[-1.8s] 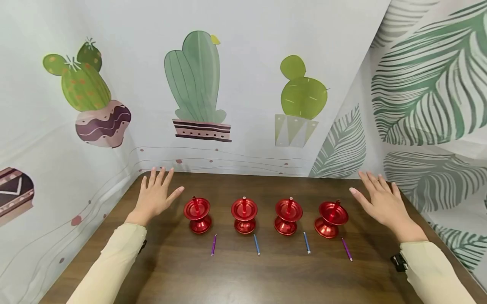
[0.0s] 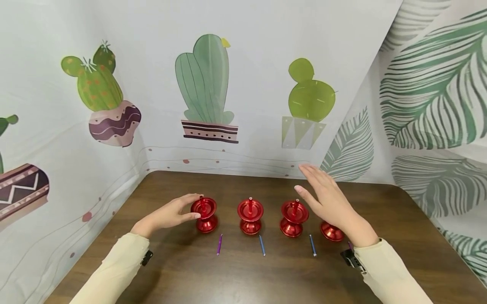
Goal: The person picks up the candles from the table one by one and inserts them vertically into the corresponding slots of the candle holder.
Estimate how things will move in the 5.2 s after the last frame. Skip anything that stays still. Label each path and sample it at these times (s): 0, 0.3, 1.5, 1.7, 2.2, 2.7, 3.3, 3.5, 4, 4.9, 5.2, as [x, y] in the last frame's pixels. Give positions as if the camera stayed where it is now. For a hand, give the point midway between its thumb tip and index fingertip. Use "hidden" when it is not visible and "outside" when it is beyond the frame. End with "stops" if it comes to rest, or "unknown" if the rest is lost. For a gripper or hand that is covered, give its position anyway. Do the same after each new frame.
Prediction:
purple candle: [220, 245] [220, 245] [220, 245] [220, 245] [220, 245] [218, 247] [215, 250] [215, 251] [212, 217] [202, 186] [200, 191]
right hand: [299, 179] [281, 184] [215, 230] [216, 234] [220, 238] [220, 243] [224, 251] [223, 253] [216, 223] [201, 191] [200, 195]

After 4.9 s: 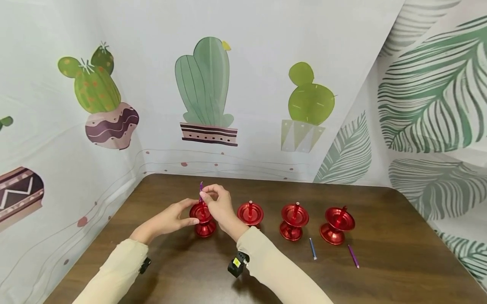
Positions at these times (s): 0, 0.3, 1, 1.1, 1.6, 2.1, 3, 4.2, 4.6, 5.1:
left hand: [200, 213] [200, 213] [201, 213] [200, 213] [201, 212] [201, 213] [200, 208] [240, 197] [247, 206] [249, 212]
right hand: [201, 194] [200, 198] [197, 198] [196, 197] [196, 198] [197, 199] [202, 200] [252, 189] [260, 197] [263, 206]

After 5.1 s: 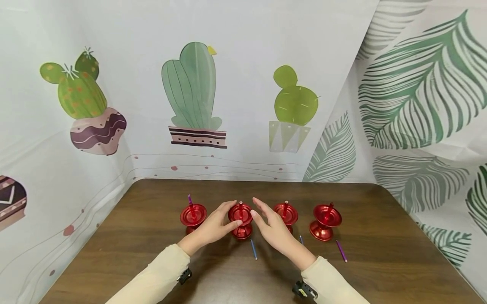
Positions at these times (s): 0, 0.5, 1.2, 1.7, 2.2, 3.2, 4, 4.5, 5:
blue candle: [254, 249] [254, 249] [254, 249] [251, 243] [254, 240] [243, 192] [240, 195] stops
left hand: [240, 212] [240, 214] [240, 214] [240, 214] [240, 213] [239, 214] [239, 214] [240, 210] [255, 207]
right hand: [252, 206] [253, 218] [251, 243] [254, 249] [259, 245] [244, 193] [240, 197] [248, 192] [277, 186]

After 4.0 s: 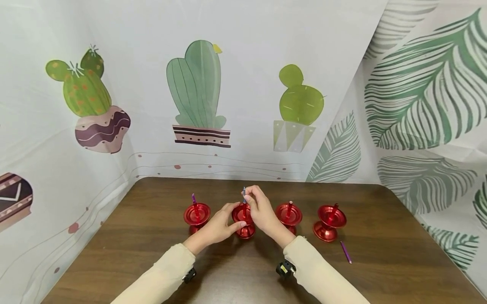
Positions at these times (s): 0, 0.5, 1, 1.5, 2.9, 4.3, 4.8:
blue candle: [307, 244] [307, 244] [307, 244] [307, 244] [304, 245] [292, 193] [291, 195]
left hand: [243, 214] [244, 210] [260, 207] [281, 208] [288, 213] stops
right hand: [245, 197] [253, 192] [282, 186] [299, 203] [305, 251] [293, 197] [292, 198]

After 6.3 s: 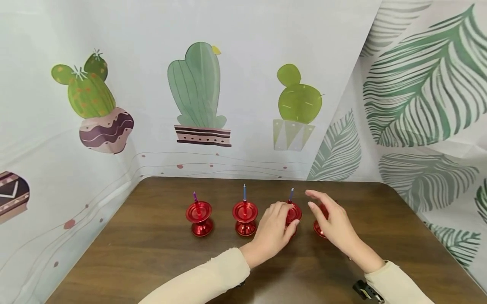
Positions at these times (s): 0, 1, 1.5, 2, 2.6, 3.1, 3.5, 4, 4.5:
purple candle: [345, 248] [345, 248] [345, 248] [343, 245] [349, 233] [347, 193] [339, 193] [338, 197] [336, 199]
left hand: [297, 215] [329, 216] stops
right hand: [310, 200] [347, 223] [345, 241] [345, 250] [357, 237] [347, 198] [339, 193] [336, 200] [339, 200]

